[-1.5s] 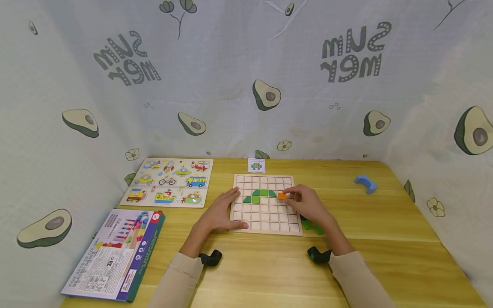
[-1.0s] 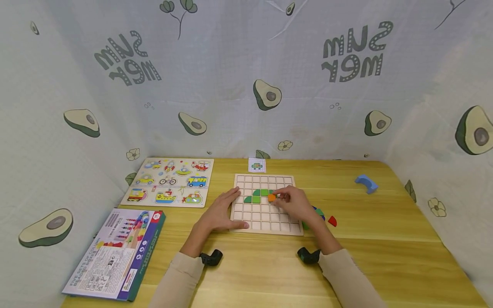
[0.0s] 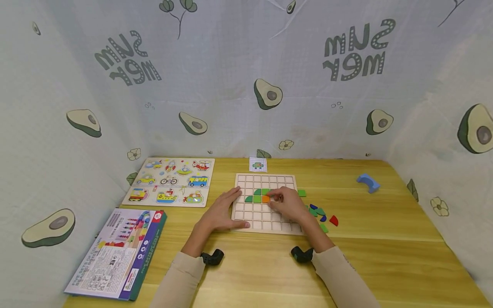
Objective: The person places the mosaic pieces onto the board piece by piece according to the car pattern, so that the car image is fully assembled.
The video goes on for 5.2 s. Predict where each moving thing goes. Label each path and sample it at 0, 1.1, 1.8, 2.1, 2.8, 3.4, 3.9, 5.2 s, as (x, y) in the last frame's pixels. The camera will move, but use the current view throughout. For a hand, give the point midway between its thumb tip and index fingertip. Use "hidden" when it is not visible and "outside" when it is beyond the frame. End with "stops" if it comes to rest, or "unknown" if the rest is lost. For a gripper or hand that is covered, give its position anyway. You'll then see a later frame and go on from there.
red quarter-circle tile: (334, 221) hidden hidden hidden (338, 217) (338, 214) (327, 204) (282, 200)
right hand: (277, 201) (301, 200) (333, 209) (342, 216) (348, 220) (348, 217) (337, 207) (291, 203)

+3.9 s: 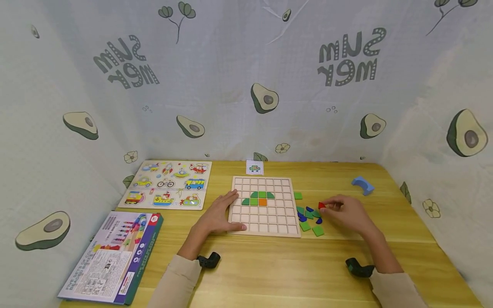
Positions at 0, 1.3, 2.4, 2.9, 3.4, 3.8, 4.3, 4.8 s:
red quarter-circle tile: (322, 205) (278, 202) (270, 201) stops
right hand: (332, 209) (287, 205) (280, 204) (280, 204) (292, 201) (306, 204) (319, 209) (325, 210)

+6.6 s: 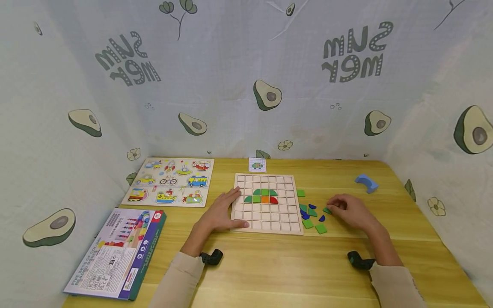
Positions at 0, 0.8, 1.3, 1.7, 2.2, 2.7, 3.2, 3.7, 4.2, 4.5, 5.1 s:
dark green quarter-circle tile: (327, 210) (325, 210) (324, 208) (326, 207) (326, 206) (307, 200) (281, 200) (266, 202) (251, 205) stops
right hand: (338, 209) (335, 211) (336, 212) (337, 208) (336, 210) (318, 203) (291, 203) (275, 205) (259, 209) stops

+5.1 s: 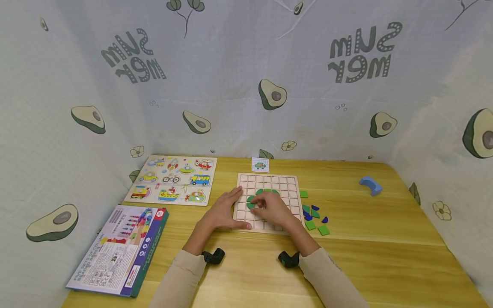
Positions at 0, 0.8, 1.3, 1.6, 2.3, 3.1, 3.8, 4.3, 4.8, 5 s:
dark green quarter-circle tile: (250, 205) (256, 207) (282, 202) stops
dark green quarter-circle tile: (315, 214) (315, 214) hidden hidden hidden hidden hidden (315, 213) (328, 211) (329, 211)
right hand: (259, 209) (266, 209) (293, 206) (295, 205) (295, 202) (295, 202) (317, 203) (325, 210) (338, 208) (341, 211)

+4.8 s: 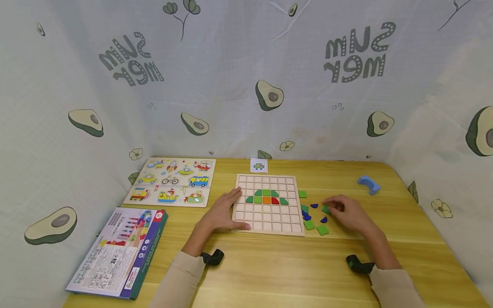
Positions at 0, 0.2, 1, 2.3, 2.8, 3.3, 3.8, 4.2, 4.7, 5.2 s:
dark green quarter-circle tile: (326, 210) (327, 211) (330, 211) (278, 202) (256, 205) (249, 206) stops
right hand: (336, 208) (339, 210) (341, 211) (287, 206) (266, 208) (258, 208) (260, 209) (261, 209) (275, 207) (304, 201)

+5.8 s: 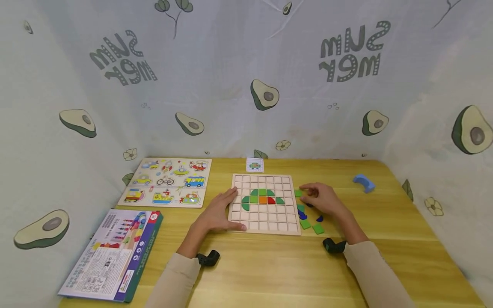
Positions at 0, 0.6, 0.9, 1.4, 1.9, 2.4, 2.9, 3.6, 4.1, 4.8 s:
light green square tile: (298, 193) (300, 194) (300, 194) (292, 196) (275, 201) (259, 206) (254, 206) stops
right hand: (310, 195) (313, 195) (313, 196) (304, 199) (288, 204) (270, 208) (265, 208) (266, 208) (284, 203) (317, 213)

